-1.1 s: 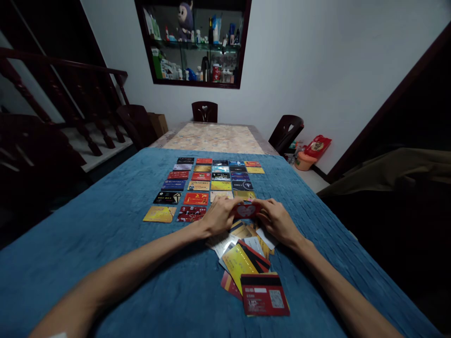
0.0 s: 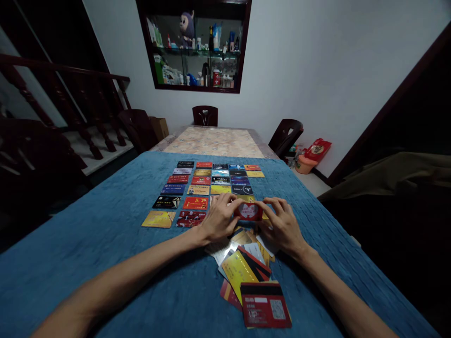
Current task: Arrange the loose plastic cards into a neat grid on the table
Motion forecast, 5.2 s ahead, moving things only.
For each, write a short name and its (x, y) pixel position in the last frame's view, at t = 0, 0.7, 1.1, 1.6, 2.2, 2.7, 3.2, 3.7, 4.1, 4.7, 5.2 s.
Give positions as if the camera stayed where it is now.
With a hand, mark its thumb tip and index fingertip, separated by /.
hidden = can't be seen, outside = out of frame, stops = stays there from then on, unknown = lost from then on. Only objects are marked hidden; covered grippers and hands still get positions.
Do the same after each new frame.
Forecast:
red card with heart design: (248, 211) (258, 201) (263, 186) (261, 179) stops
left hand: (237, 216)/(244, 203) (251, 210)/(251, 198) (257, 192)/(254, 188) (257, 185)/(253, 182) (255, 183)/(251, 183) (254, 182)/(253, 183) (254, 182)/(253, 184) (255, 182)/(255, 183) (260, 190)/(259, 189) (263, 215)/(260, 214) (263, 231)/(259, 229)
right hand: (259, 217)/(255, 202) (267, 209)/(262, 195) (270, 192)/(267, 183) (267, 184)/(264, 178) (265, 184)/(262, 180) (265, 184)/(262, 181) (264, 184)/(262, 181) (266, 184)/(263, 181) (270, 186)/(266, 184) (276, 207)/(272, 209) (277, 228)/(270, 224)

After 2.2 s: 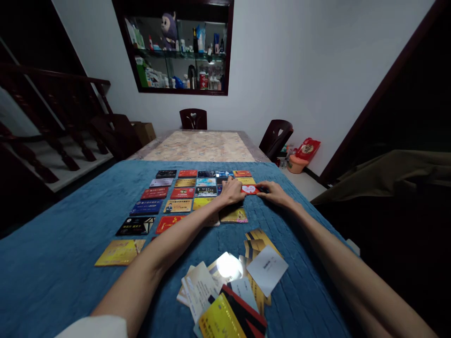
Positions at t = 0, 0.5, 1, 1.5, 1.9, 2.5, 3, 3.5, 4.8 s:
gold card: (256, 238) (256, 238) (256, 238) (256, 238) (256, 238) (256, 238) (256, 238) (259, 239) (264, 226)
left hand: (245, 194)/(241, 194) (244, 193)/(243, 193) (244, 192)/(243, 194) (244, 193)/(245, 194) (250, 203)/(249, 201) (253, 238)/(251, 235) (254, 261)/(249, 257) (249, 241)/(256, 241) (253, 220)/(258, 223)
right hand: (256, 194)/(253, 188) (256, 193)/(253, 190) (256, 193)/(253, 190) (257, 193)/(254, 189) (261, 197)/(257, 194) (268, 227)/(265, 229) (271, 256)/(262, 250) (263, 257)/(258, 251) (277, 234)/(272, 232)

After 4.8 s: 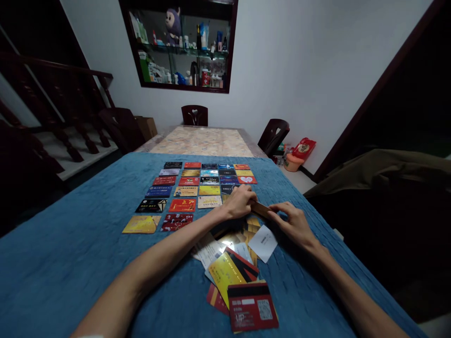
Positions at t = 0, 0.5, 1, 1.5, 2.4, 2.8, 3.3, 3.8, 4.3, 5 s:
gold card: (260, 209) (254, 224) (253, 224) (253, 224) (253, 223) (251, 223) (240, 210) (207, 190) (190, 176) (189, 174)
left hand: (251, 202)/(255, 205) (243, 226)/(244, 229) (243, 232)/(243, 233) (240, 229)/(243, 220) (244, 234)/(243, 221) (242, 231)/(243, 217) (229, 217)/(232, 207) (198, 196)/(202, 188) (185, 181)/(185, 177) (181, 178)/(185, 177)
right hand: (270, 212)/(266, 211) (261, 233)/(259, 227) (260, 233)/(257, 223) (262, 233)/(258, 217) (262, 231)/(257, 220) (261, 232)/(255, 217) (248, 220)/(243, 206) (215, 197)/(213, 187) (199, 181)/(200, 178) (198, 177)/(197, 176)

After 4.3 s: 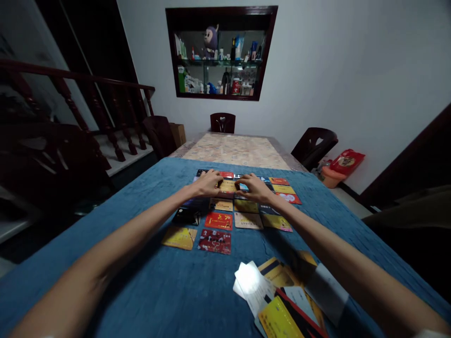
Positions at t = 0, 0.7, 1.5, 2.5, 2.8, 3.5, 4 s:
left hand: (221, 192)/(221, 187) (215, 186)/(218, 185) (213, 186)/(218, 186) (214, 184)/(219, 183) (217, 188)/(221, 187) (252, 229)/(254, 232) outside/(321, 327)
right hand: (236, 192)/(236, 189) (231, 187)/(230, 185) (231, 188)/(229, 186) (237, 186)/(234, 184) (244, 189)/(241, 190) (274, 220)/(270, 222) (293, 238)/(286, 237)

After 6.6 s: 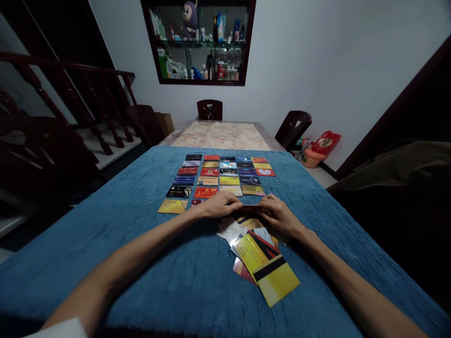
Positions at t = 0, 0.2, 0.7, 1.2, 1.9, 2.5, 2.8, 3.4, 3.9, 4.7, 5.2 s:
dark red VIP card with QR code: (248, 207) (248, 207) (247, 206) (251, 200) (247, 201) (248, 200) (249, 202) (249, 198) (249, 196) (269, 190) (272, 180)
left hand: (242, 205)/(233, 215) (240, 204)/(236, 212) (238, 202)/(237, 209) (241, 204)/(246, 204) (239, 197)/(242, 198) (234, 203)/(239, 203) (235, 204)/(242, 202) (236, 200)/(241, 197) (237, 200)/(243, 191) (258, 197)/(262, 183) (267, 185)/(263, 177)
right hand: (257, 210)/(253, 213) (257, 211)/(253, 213) (256, 209)/(254, 211) (263, 197)/(257, 196) (253, 206)/(249, 204) (261, 201)/(255, 200) (262, 201)/(254, 197) (260, 202)/(255, 190) (263, 201)/(257, 188) (279, 198)/(274, 183) (280, 185)/(276, 178)

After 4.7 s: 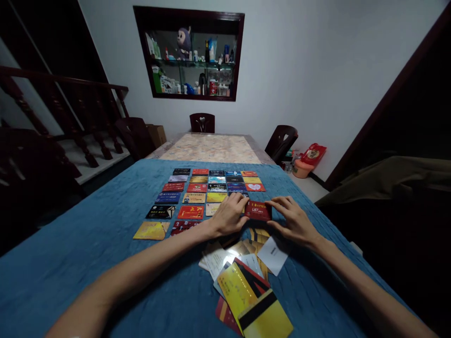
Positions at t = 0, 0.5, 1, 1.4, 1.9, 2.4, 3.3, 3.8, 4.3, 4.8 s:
dark red VIP card with QR code: (258, 210) (262, 197) stops
white card with small dark print: (273, 254) (273, 254) (273, 254) (273, 254) (273, 254) (273, 254) (273, 254) (275, 257) (275, 256) (274, 240)
left hand: (246, 218)/(251, 202) (256, 203)/(253, 194) (257, 201)/(251, 195) (256, 200)/(251, 198) (255, 198)/(252, 198) (256, 202)/(254, 199) (274, 254)/(264, 240) (277, 272)/(265, 251) (280, 282)/(265, 254) (259, 247)/(262, 251)
right hand: (268, 219)/(263, 202) (270, 203)/(266, 195) (269, 201)/(264, 195) (268, 201)/(264, 195) (268, 200)/(264, 195) (268, 200)/(264, 195) (288, 241)/(268, 230) (285, 261)/(266, 240) (281, 263)/(266, 243) (279, 242)/(272, 240)

